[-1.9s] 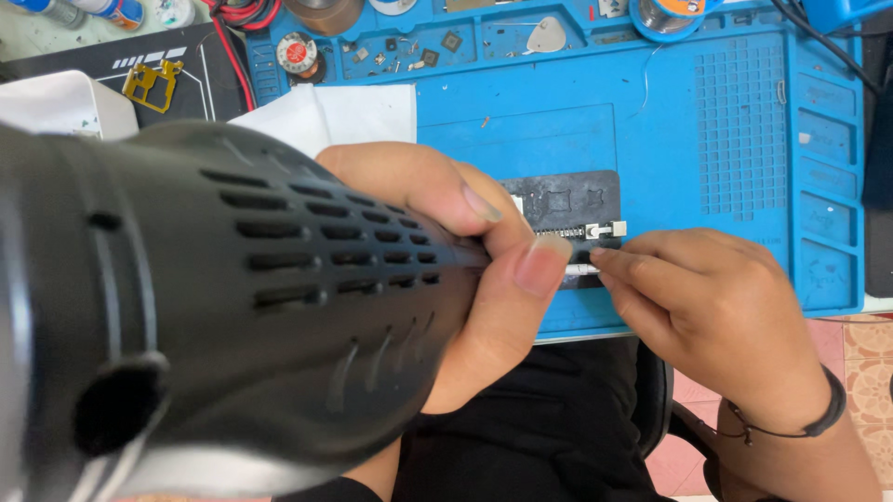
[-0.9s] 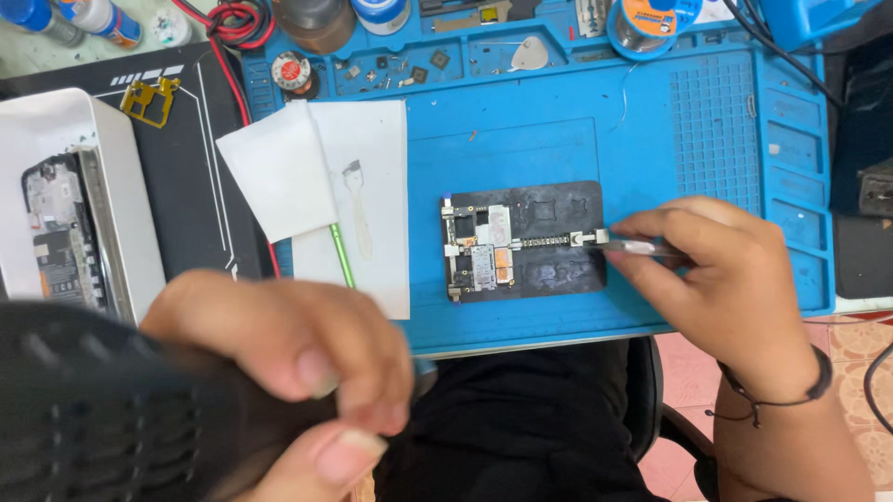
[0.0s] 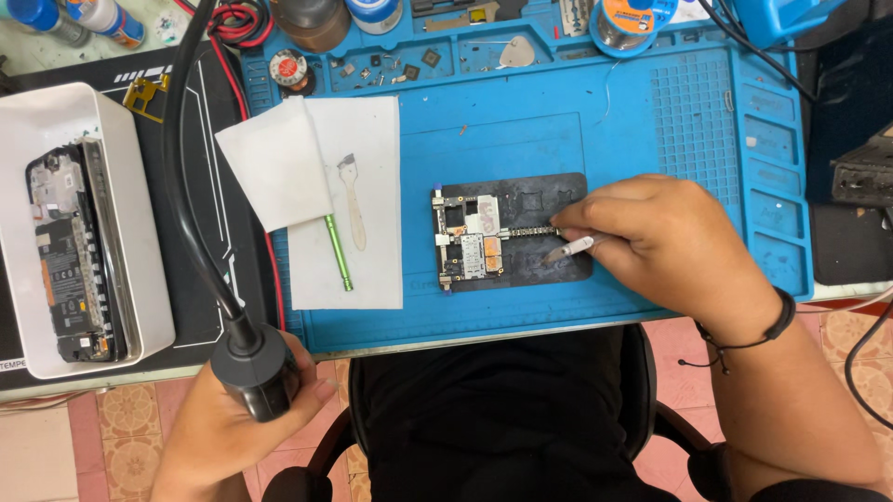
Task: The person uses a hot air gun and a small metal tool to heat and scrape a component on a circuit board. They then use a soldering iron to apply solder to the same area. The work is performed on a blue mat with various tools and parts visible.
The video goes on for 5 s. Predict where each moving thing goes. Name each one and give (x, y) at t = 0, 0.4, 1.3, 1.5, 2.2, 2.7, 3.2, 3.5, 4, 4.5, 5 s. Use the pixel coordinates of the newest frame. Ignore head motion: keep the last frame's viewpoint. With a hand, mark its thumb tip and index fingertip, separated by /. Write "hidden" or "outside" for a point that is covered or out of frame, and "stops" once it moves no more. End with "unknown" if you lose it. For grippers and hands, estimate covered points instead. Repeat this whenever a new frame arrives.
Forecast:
black hot air gun: (257, 371) (278, 373) (273, 382) (281, 379) (279, 382) (277, 384) (286, 378) (285, 376) (285, 376) (277, 367) (256, 362)
small metal scalpel: (576, 247) (593, 253) (577, 274) (579, 272) (582, 266) (564, 282) (554, 289) (574, 267) (559, 265) (558, 222) (550, 224)
dark clamp holder with circuit board: (512, 233) (497, 229) (486, 219) (486, 219) (485, 220) (476, 219) (483, 219) (483, 218) (484, 220) (494, 224) (495, 221)
left hand: (326, 388)/(303, 377) (337, 395)/(310, 385) (335, 400)/(316, 384) (338, 398)/(312, 385) (337, 402)/(311, 389) (335, 402)/(310, 391) (339, 396)/(310, 388) (339, 396)/(311, 388) (338, 398)/(309, 391) (331, 389)/(303, 378) (318, 397)/(297, 375)
right hand: (584, 237)/(559, 221) (569, 237)/(560, 222) (555, 241)/(547, 227) (565, 240)/(549, 227) (554, 238)/(558, 225) (544, 241)/(559, 233) (560, 248)/(560, 235) (551, 232)/(556, 223) (528, 232)/(556, 221) (546, 291)/(546, 166) (542, 298)/(543, 174)

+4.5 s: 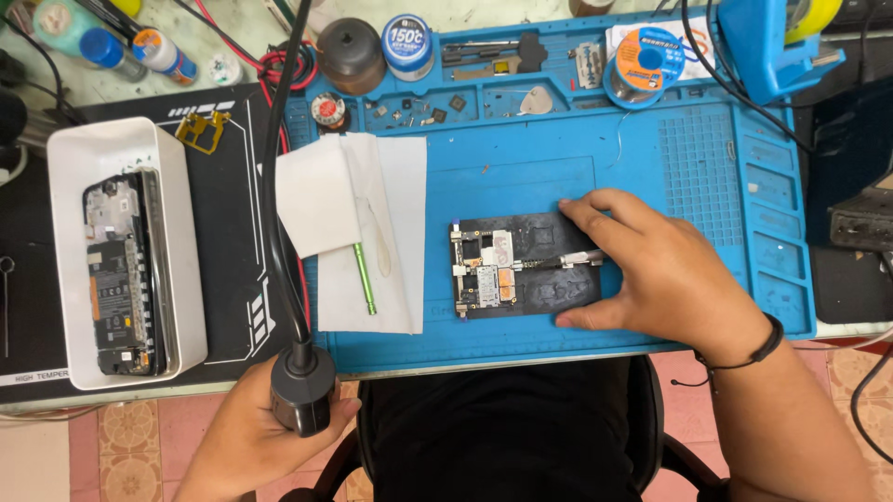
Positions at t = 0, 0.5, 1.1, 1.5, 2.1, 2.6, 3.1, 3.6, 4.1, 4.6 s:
black hot air gun: (303, 388) (283, 382) (283, 157) (590, 200) (362, 243) (375, 254) (375, 250) (363, 251) (382, 248) (372, 232)
small metal scalpel: (575, 258) (568, 260) (632, 260) (613, 277) (578, 306) (568, 302) (554, 302) stops
left hand: (352, 411)/(327, 399) (339, 418)/(321, 396) (470, 184)/(401, 145) (579, 182)/(537, 169) (580, 247)/(520, 264) (565, 206)/(522, 169) (558, 224)/(516, 195) (552, 220)/(514, 231) (577, 212)/(530, 202) (560, 215)/(515, 193)
right hand: (563, 323)/(564, 206) (560, 330)/(562, 214) (633, 270)/(637, 242) (653, 267)/(657, 262) (587, 309)/(599, 303) (583, 312)/(583, 306) (577, 314)/(579, 312) (575, 316)/(583, 318) (579, 317)/(584, 318) (578, 314)/(593, 325)

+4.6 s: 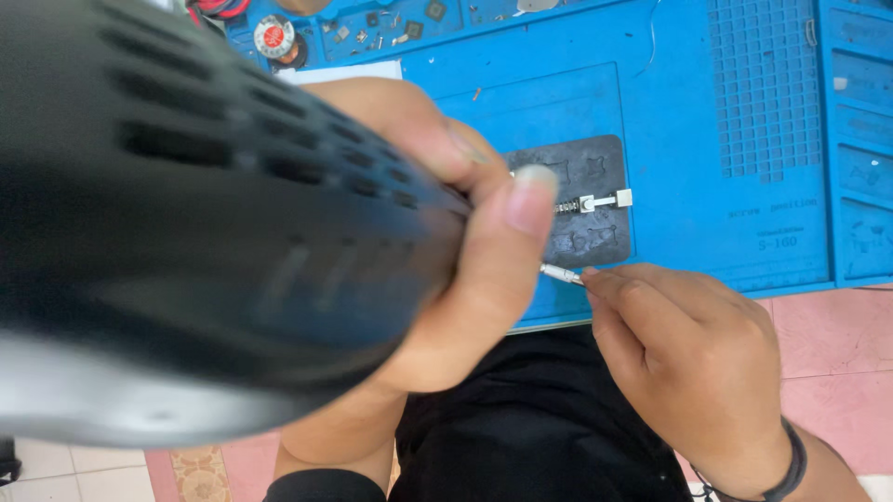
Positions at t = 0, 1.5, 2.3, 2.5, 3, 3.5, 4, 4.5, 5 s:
black hot air gun: (202, 230) (202, 224) (218, 249) (221, 244) (209, 262) (205, 267) (227, 269) stops
small metal scalpel: (562, 275) (558, 272) (583, 273) (593, 268) (594, 257) (588, 257) (591, 259) (585, 261) (594, 264)
left hand: (533, 169)/(443, 142) (486, 192)/(390, 172) (520, 178)/(431, 159) (503, 204)/(431, 197) (541, 200)/(448, 144) (541, 203)/(443, 156) (559, 202)/(463, 135) (529, 235)/(444, 179) (548, 211)/(474, 157)
right hand: (590, 285)/(609, 300) (592, 289)/(592, 278) (617, 284)/(624, 279) (625, 282)/(640, 274) (625, 271)/(646, 256) (624, 274)/(638, 261) (618, 276)/(632, 263) stops

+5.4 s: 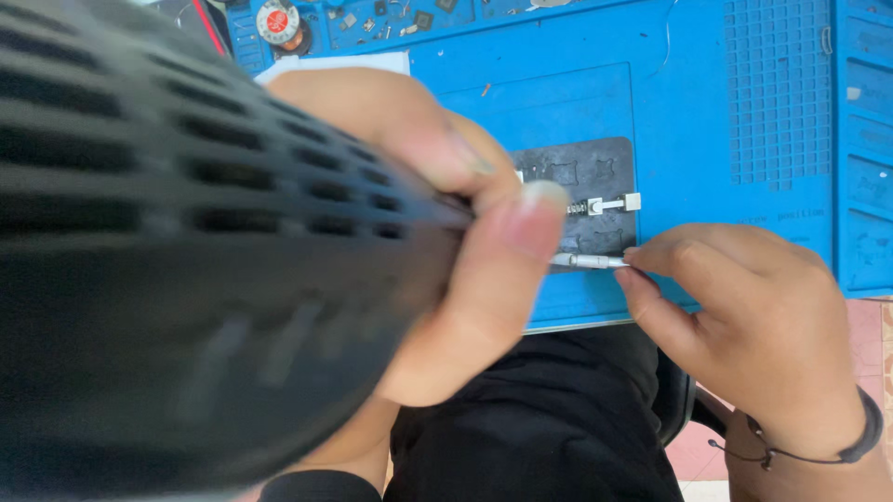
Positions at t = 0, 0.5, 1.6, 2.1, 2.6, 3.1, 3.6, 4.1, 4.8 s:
black hot air gun: (195, 265) (200, 264) (226, 265) (222, 262) (214, 267) (226, 269) (226, 279) (226, 262) (200, 255)
small metal scalpel: (592, 261) (586, 270) hidden (588, 260) (591, 259) (622, 252) (624, 252) (625, 252) (709, 192)
left hand: (581, 177)/(474, 125) (552, 224)/(488, 184) (593, 195)/(511, 163) (561, 198)/(462, 163) (541, 217)/(449, 164) (537, 248)/(466, 197) (612, 172)/(552, 67) (619, 204)/(536, 134) (602, 218)/(509, 188)
right hand: (626, 275)/(647, 265) (618, 283)/(619, 266) (615, 266)/(619, 255) (606, 261)/(612, 252) (612, 263)/(616, 252) (656, 257)/(663, 242) (656, 260)/(669, 245) (660, 260)/(674, 248) (735, 218)/(746, 211)

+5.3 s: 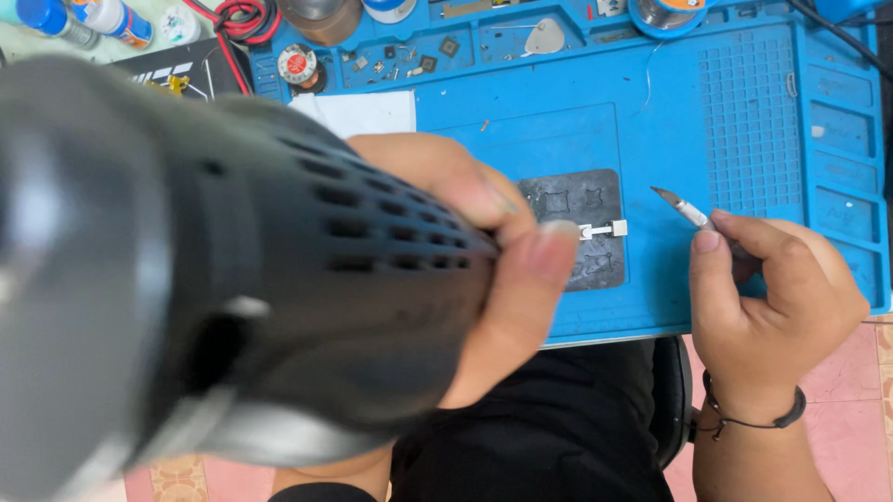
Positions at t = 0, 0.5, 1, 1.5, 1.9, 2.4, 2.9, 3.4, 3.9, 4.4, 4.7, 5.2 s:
black hot air gun: (244, 279) (234, 260) (214, 276) (213, 286) (256, 295) (222, 290) (240, 286) (244, 284) (256, 273) (251, 288) (259, 279) (257, 286)
small metal scalpel: (691, 213) (686, 215) (691, 218) (649, 252) (579, 282) (566, 275) stops
left hand: (562, 236)/(482, 208) (551, 230)/(479, 206) (523, 246)/(445, 232) (527, 225)/(444, 186) (605, 205)/(651, 136) (494, 266)/(416, 234) (515, 270)/(434, 221) (509, 276)/(433, 233) (602, 159)/(513, 63) (526, 251)/(447, 197) (529, 255)/(451, 201) (521, 257)/(438, 205)
right hand: (712, 238)/(718, 234) (710, 240)/(719, 236) (712, 238)/(721, 234) (668, 252)/(688, 256) (599, 284)/(607, 269) (590, 280)/(598, 265) (588, 274)/(597, 268) (587, 271)/(593, 266) (587, 277)/(595, 268) stops

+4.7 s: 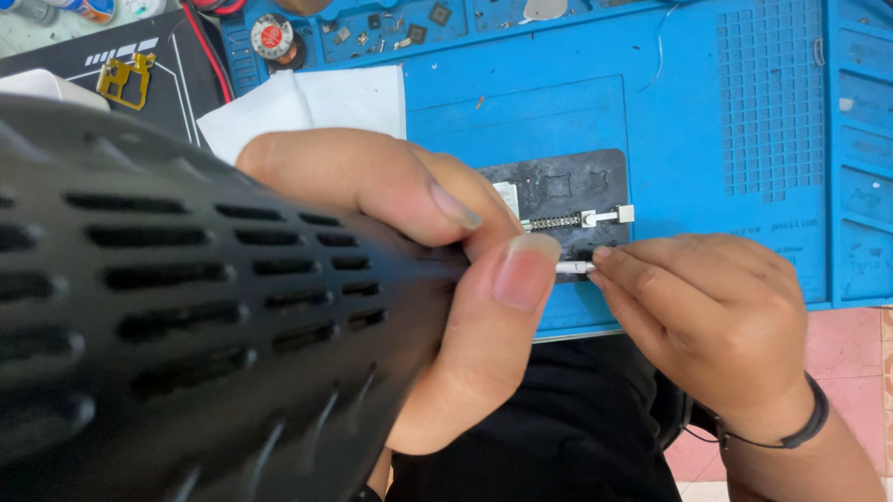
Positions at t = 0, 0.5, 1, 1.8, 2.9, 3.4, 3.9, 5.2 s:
black hot air gun: (195, 307) (193, 315) (206, 320) (201, 327) (199, 312) (216, 328) (171, 333) (175, 319)
small metal scalpel: (575, 266) (570, 269) (583, 272) (567, 280) (583, 271) (596, 255) (575, 256) (574, 257)
left hand: (533, 263)/(436, 202) (523, 265)/(421, 207) (542, 269)/(444, 207) (526, 260)/(412, 216) (529, 251)/(421, 192) (596, 203)/(694, 95) (458, 288)/(362, 218) (515, 255)/(406, 218)
right hand: (599, 272)/(605, 258) (596, 275)/(602, 261) (595, 279)/(607, 261) (591, 284)/(603, 272) (608, 272)/(623, 263) (613, 262)/(633, 247) (606, 257)/(617, 244) (601, 255)/(617, 250)

